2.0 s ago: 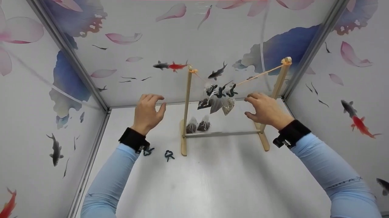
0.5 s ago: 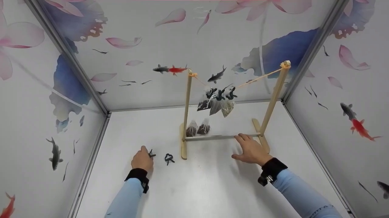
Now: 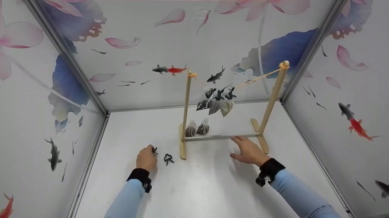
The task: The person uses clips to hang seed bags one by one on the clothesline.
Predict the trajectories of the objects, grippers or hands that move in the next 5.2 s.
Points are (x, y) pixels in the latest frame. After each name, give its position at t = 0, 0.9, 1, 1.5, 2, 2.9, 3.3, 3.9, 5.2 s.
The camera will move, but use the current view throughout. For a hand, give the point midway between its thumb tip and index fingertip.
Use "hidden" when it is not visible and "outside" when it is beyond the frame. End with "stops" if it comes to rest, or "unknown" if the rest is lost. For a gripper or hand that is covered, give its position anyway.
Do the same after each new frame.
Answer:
dark green clip: (154, 151) (189, 145) (194, 145) (207, 146) (212, 146) (221, 156) (221, 152) (223, 137) (213, 80)
brown seed bag: (191, 130) (191, 130) (191, 130) (191, 130) (191, 130) hidden hidden (200, 143) (193, 105)
left hand: (159, 152) (192, 144) (198, 144) (211, 145) (212, 140) (199, 129) (198, 131) (203, 129) (198, 88)
right hand: (234, 146) (222, 148) (219, 148) (214, 149) (221, 150) (231, 157) (232, 153) (234, 138) (228, 87)

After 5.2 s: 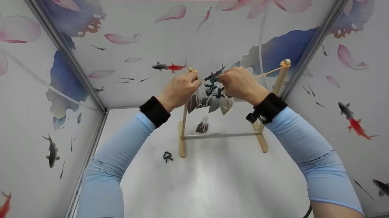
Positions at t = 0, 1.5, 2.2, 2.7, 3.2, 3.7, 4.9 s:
dark green clip: (213, 78) (207, 85) (203, 87) stops
dark green clip: (168, 157) (168, 157) (168, 157) (168, 157) (168, 157) (169, 157) (197, 150)
left hand: (199, 85) (203, 85) (186, 92) (163, 115) (169, 141) (172, 157) (200, 148)
right hand: (229, 84) (208, 89) (220, 115) (230, 129) (230, 138) (228, 144) (214, 152)

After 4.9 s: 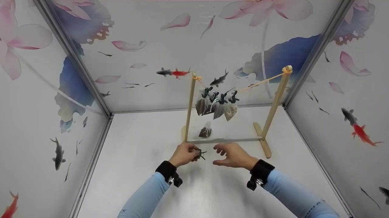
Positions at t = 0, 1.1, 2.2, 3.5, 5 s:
dark green clip: (200, 154) (215, 150) (227, 157) (253, 123) (248, 92)
brown seed bag: (205, 131) (205, 131) hidden (231, 155) (242, 110)
left hand: (203, 153) (215, 147) (210, 134) (238, 141) (246, 86)
right hand: (216, 156) (223, 154) (236, 161) (264, 127) (258, 93)

